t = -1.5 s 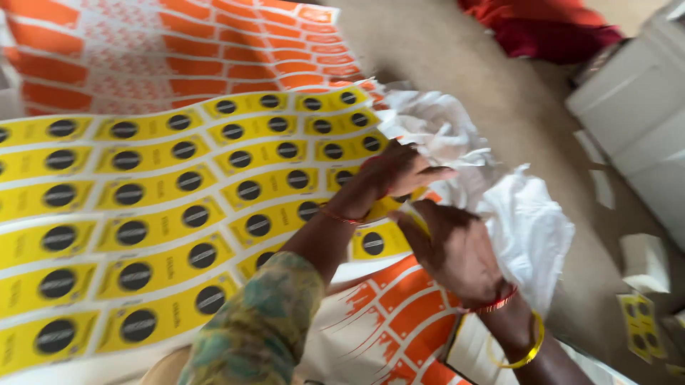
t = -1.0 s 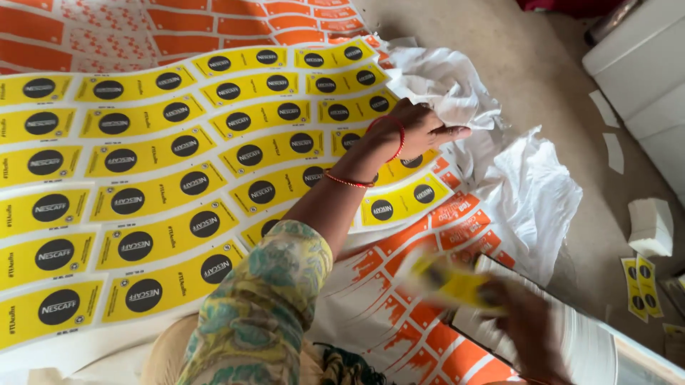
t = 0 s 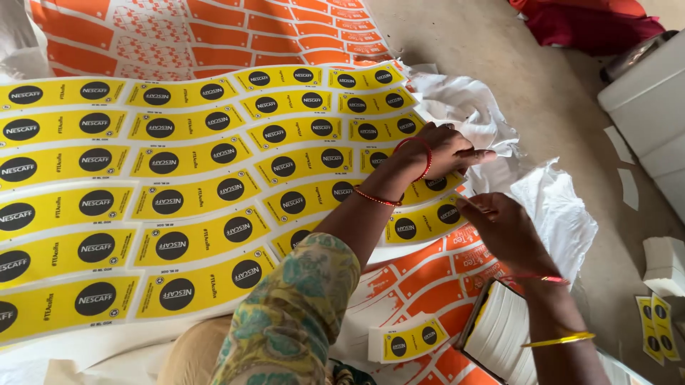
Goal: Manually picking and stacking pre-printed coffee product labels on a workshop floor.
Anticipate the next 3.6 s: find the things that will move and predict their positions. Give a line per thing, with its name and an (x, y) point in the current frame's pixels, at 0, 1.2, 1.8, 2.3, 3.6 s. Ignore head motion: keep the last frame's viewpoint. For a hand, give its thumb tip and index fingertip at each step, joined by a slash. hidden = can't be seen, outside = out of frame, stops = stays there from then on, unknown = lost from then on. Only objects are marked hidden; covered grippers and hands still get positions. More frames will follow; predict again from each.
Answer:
thin bunch of yellow Nescafe labels: (426, 221) (424, 328) (409, 333) (409, 333) hidden
thin bunch of yellow Nescafe labels: hidden (419, 219) (422, 221) (425, 219) (393, 333)
left hand: (492, 160)/(454, 169) (465, 162)/(483, 161) (468, 161)/(486, 160) (481, 160)/(472, 161) (458, 160)/(451, 157)
right hand: (461, 205)/(466, 205) (458, 307)/(451, 314) (460, 222)/(471, 206) (448, 198)/(447, 210) (428, 326)/(429, 333)

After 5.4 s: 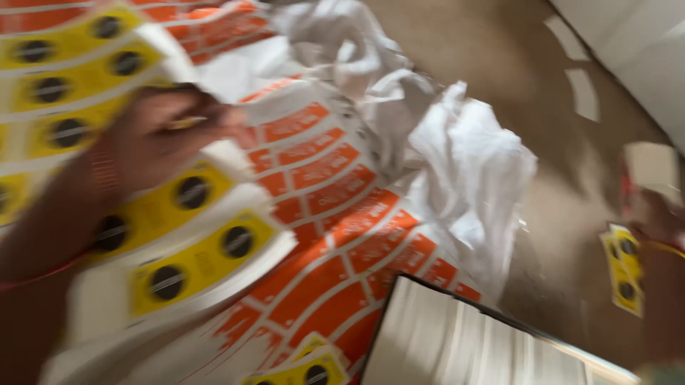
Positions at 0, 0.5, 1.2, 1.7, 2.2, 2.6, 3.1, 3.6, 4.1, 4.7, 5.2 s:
thin bunch of yellow Nescafe labels: (201, 264) (201, 264) (201, 264) (201, 264) (229, 268) (238, 265) (231, 270) (206, 287) (142, 347) (310, 372) outside
left hand: (234, 125)/(238, 132) (357, 121)/(346, 137) unknown

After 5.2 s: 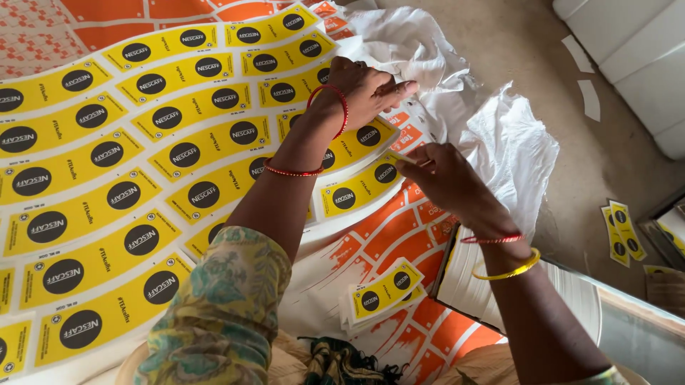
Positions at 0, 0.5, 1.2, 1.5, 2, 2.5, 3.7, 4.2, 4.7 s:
thin bunch of yellow Nescafe labels: (365, 187) (367, 187) (405, 270) (384, 291) (387, 290) (387, 290) hidden hidden hidden
thin bunch of yellow Nescafe labels: hidden hidden (354, 188) (354, 188) (360, 191) (362, 190) (388, 300) hidden hidden
left hand: (411, 90)/(385, 107) (417, 87)/(390, 100) (408, 96)/(387, 109) (412, 94)/(384, 115) (415, 96)/(385, 117) (418, 89)/(384, 105) (425, 125)/(397, 128) unknown
right hand: (399, 165)/(409, 160) (380, 163)/(393, 167) (447, 250)/(440, 250) (404, 269)/(417, 267) (392, 176)/(400, 167) (379, 166)/(393, 169) (405, 285)/(428, 268) unknown

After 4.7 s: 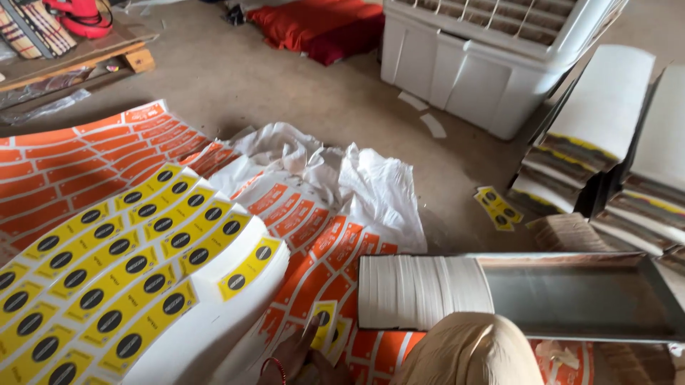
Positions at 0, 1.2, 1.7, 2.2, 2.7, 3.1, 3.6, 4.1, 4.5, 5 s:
stack of yellow Nescafe labels: (326, 329) outside outside outside outside outside outside outside outside outside
left hand: (314, 331)/(309, 342) outside outside outside outside outside outside outside outside outside
right hand: (312, 366)/(330, 363) outside outside outside outside outside outside outside outside outside

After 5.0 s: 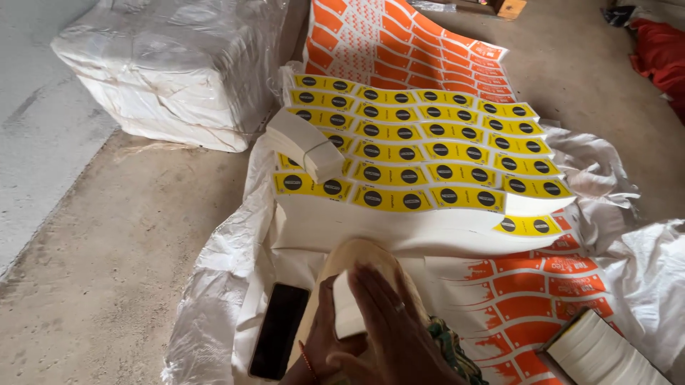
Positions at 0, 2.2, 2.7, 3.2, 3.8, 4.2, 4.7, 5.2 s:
stack of yellow Nescafe labels: (349, 305) outside outside outside hidden hidden hidden hidden
thin bunch of yellow Nescafe labels: (526, 226) (526, 226) (526, 226) (526, 226) (526, 226) (543, 237) stops
right hand: (357, 354)/(381, 266) outside outside outside (565, 241)/(567, 233) (561, 234)/(556, 241) (550, 231)/(562, 235) (558, 229)/(563, 241)

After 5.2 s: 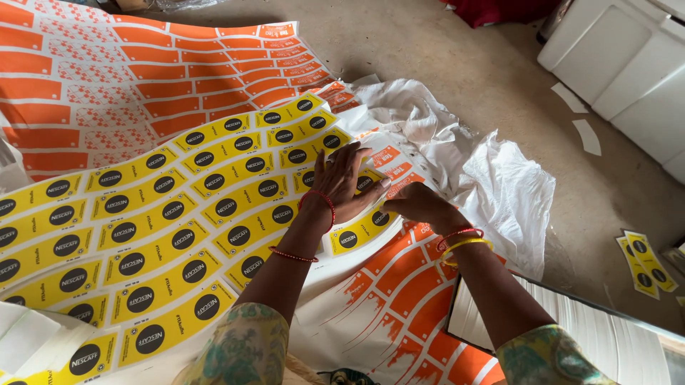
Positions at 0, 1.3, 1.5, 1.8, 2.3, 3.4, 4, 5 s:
thin bunch of yellow Nescafe labels: (364, 230) (365, 231) (364, 229) (367, 246) (390, 343) (397, 340) stops
left hand: (387, 185)/(366, 148) (388, 177)/(370, 142) (387, 176)/(369, 141) (371, 165)/(359, 142) (370, 163)/(358, 146) (386, 191)/(364, 146) (387, 181)/(366, 145) (386, 185)/(366, 143)
right hand: (385, 208)/(397, 213) (372, 211)/(380, 201) (372, 211)/(385, 200) (378, 231)/(384, 218) (398, 317)/(409, 317) (374, 216)/(382, 220) (374, 216)/(390, 211) (372, 221)/(389, 215)

